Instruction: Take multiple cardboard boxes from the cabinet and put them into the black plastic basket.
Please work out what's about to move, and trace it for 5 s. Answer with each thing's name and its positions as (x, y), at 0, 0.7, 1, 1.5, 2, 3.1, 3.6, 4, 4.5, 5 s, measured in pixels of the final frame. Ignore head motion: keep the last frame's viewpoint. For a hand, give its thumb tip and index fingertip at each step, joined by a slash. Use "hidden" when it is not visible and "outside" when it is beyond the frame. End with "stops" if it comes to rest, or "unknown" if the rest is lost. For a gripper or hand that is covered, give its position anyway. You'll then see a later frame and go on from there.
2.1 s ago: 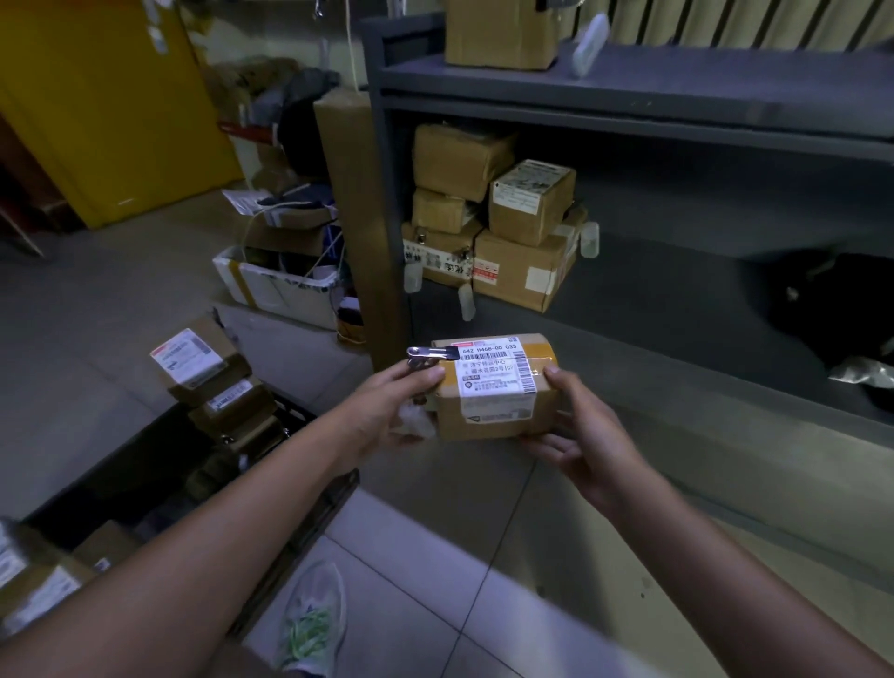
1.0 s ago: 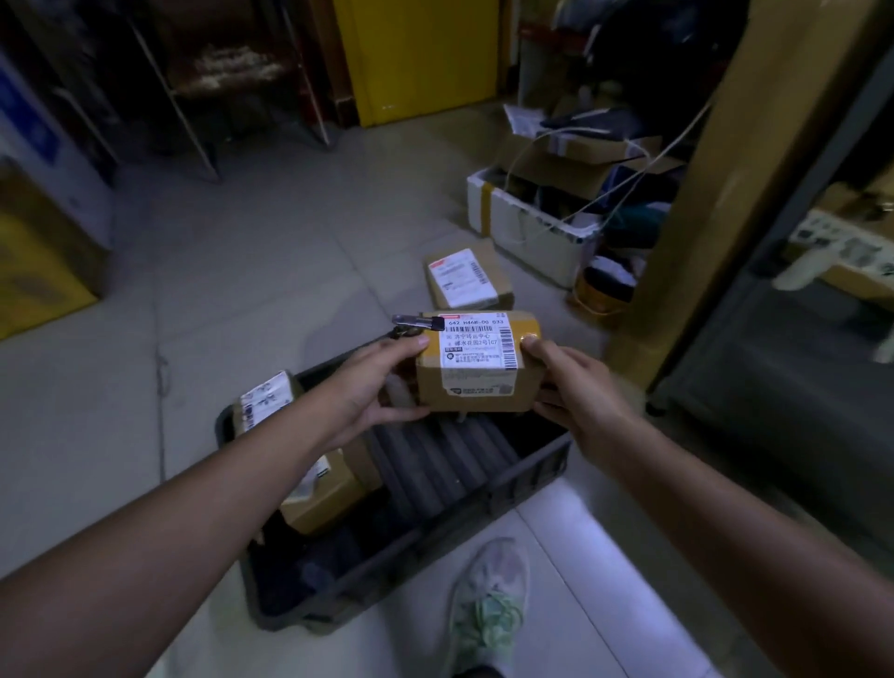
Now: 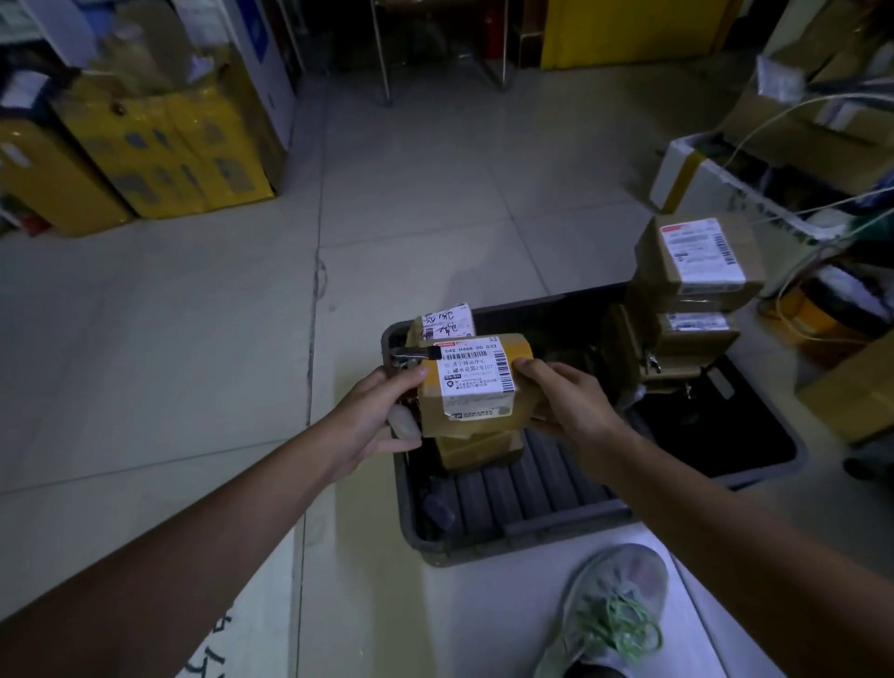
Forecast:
small cardboard box with orange tape: (476, 384) (459, 390) (460, 395) (460, 394) (462, 394) (456, 405) (456, 405) hidden hidden hidden
left hand: (427, 368)/(427, 375) (414, 378)/(413, 381) (420, 388)/(413, 386) (422, 386)/(415, 386) (426, 383)/(417, 382) (478, 328)/(466, 309) outside unknown
right hand: (517, 360)/(515, 370) (492, 366)/(491, 371) (486, 377)/(490, 383) (485, 373)/(490, 377) (486, 373)/(493, 378) (619, 354)/(634, 364) outside unknown

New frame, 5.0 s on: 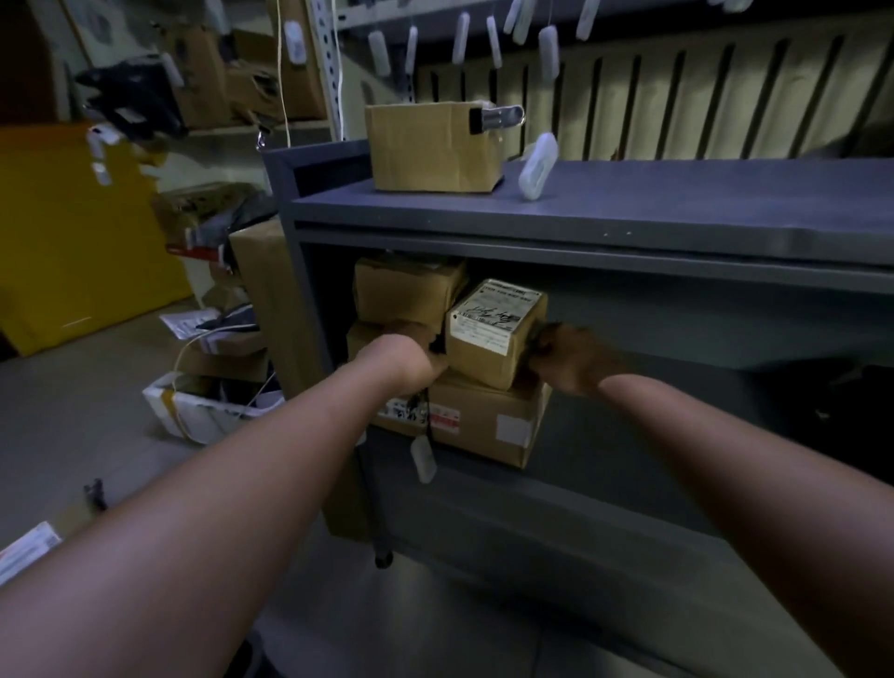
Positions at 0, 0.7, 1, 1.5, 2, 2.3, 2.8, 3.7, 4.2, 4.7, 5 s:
small cardboard box with large white 15H-159 label: (496, 331) (524, 356) (555, 407) outside outside outside outside outside outside outside outside
left hand: (455, 355)/(434, 344) (455, 383)/(459, 390) (467, 436)/(496, 449) (483, 629)/(494, 627) outside outside outside outside outside outside outside
right hand: (520, 351)/(528, 349) (573, 324)/(545, 357) (619, 401)/(588, 408) outside outside outside outside outside outside outside outside

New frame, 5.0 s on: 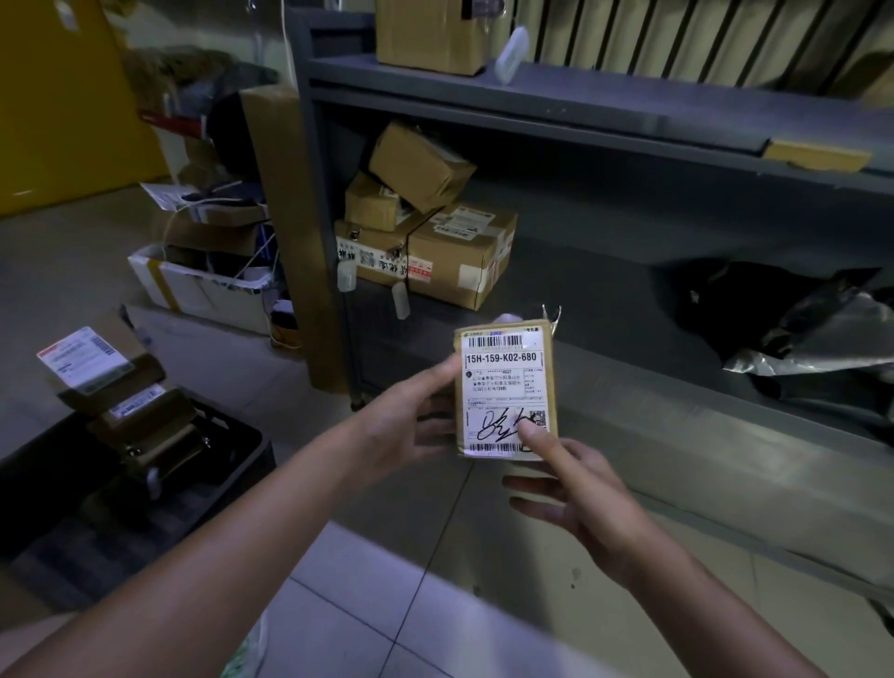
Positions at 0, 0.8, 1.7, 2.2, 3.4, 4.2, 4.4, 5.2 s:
small cardboard box with large white 15H-159 label: (504, 389) (507, 403) (483, 395) (488, 417) (377, 369) outside outside outside
left hand: (462, 363)/(479, 382) (472, 379)/(429, 352) (464, 380)/(458, 402) (461, 379)/(472, 409) (332, 340)/(342, 358) outside outside outside
right hand: (516, 430)/(510, 440) (536, 422)/(560, 405) (544, 443)/(545, 383) (517, 477)/(534, 374) (406, 350)/(403, 347) outside outside outside

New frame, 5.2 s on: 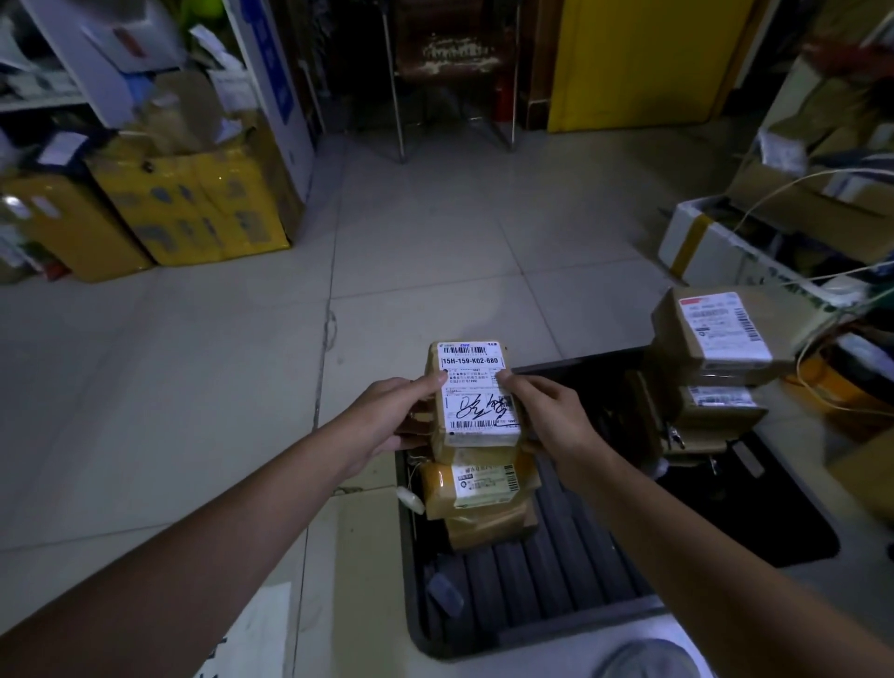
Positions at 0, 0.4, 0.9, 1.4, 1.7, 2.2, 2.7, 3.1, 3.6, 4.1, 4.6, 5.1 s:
small cardboard box with large white 15H-159 label: (475, 398) (476, 406) (504, 387) (591, 383) (591, 387) (510, 359) (467, 372) (463, 374) (466, 385) (466, 385) (465, 385) (480, 406)
left hand: (447, 376)/(445, 395) (446, 379)/(438, 397) (475, 371)/(462, 382) (563, 372)/(539, 355) (564, 375)/(542, 359) (478, 344)/(463, 341) (432, 362)/(431, 368) (429, 387)/(424, 360) (443, 400)/(427, 374) (438, 385)/(426, 378) (421, 370)/(410, 374) (583, 336)/(560, 318)
right hand: (499, 374)/(496, 380) (500, 384)/(495, 389) (524, 371)/(520, 366) (607, 369)/(608, 361) (607, 375)/(607, 365) (525, 349)/(525, 335) (482, 347)/(497, 336) (487, 357)/(504, 341) (489, 370)/(496, 347) (494, 370)/(507, 354) (504, 364)/(518, 363) (731, 366)/(737, 348)

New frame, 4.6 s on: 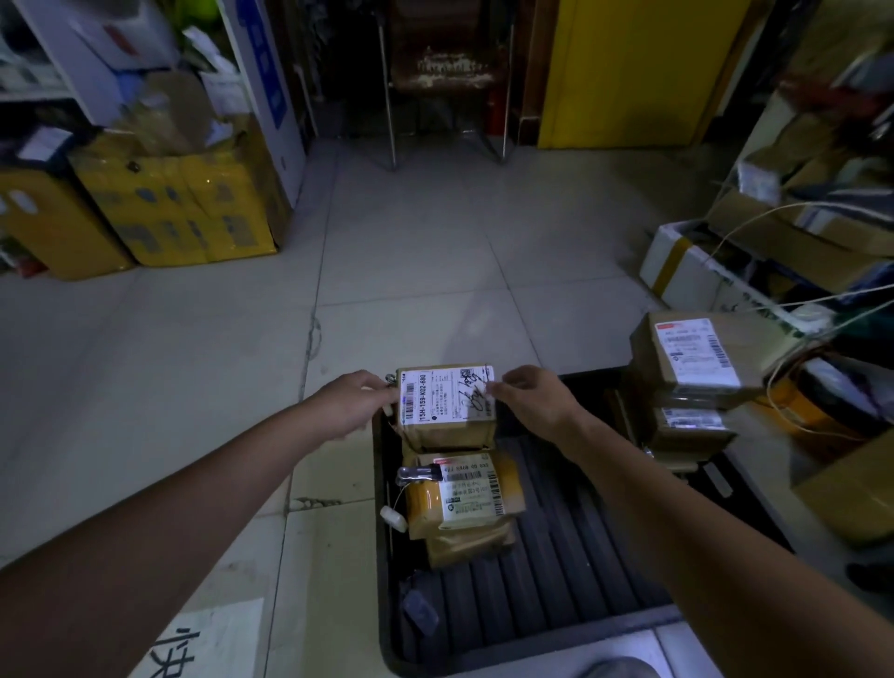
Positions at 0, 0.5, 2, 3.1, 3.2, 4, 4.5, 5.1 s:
small cardboard box with large white 15H-159 label: (446, 403) (458, 428) hidden hidden hidden hidden hidden hidden
left hand: (402, 386)/(392, 389) (560, 362)/(539, 342) outside unknown
right hand: (486, 382)/(499, 381) (698, 398)/(707, 378) unknown

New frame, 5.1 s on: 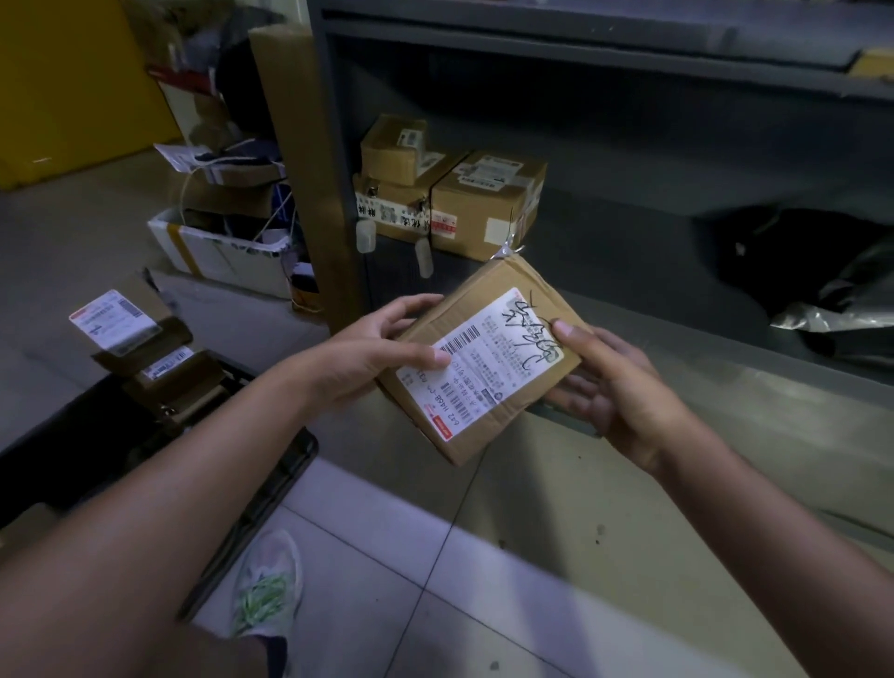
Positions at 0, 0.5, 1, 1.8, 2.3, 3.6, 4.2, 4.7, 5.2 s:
wider cardboard box with scribbled label and red logo: (482, 358) (473, 377) (491, 377) (506, 330) (519, 356) (467, 302) (424, 374) (328, 377) (231, 367)
left hand: (447, 371)/(448, 306) (457, 340)/(440, 332) (437, 310)/(442, 362) (481, 394)/(466, 286) (485, 418)/(515, 332) (458, 323)/(437, 324) (393, 346)/(377, 344) (292, 365)/(290, 360) (194, 341)/(210, 346)
right hand: (555, 334)/(549, 330) (529, 367)/(563, 338) (507, 438)/(533, 349) (573, 338)/(562, 348) (545, 357)/(539, 355) (490, 342)/(494, 341) (468, 352)/(465, 339) (357, 347)/(361, 337) (255, 353)/(296, 310)

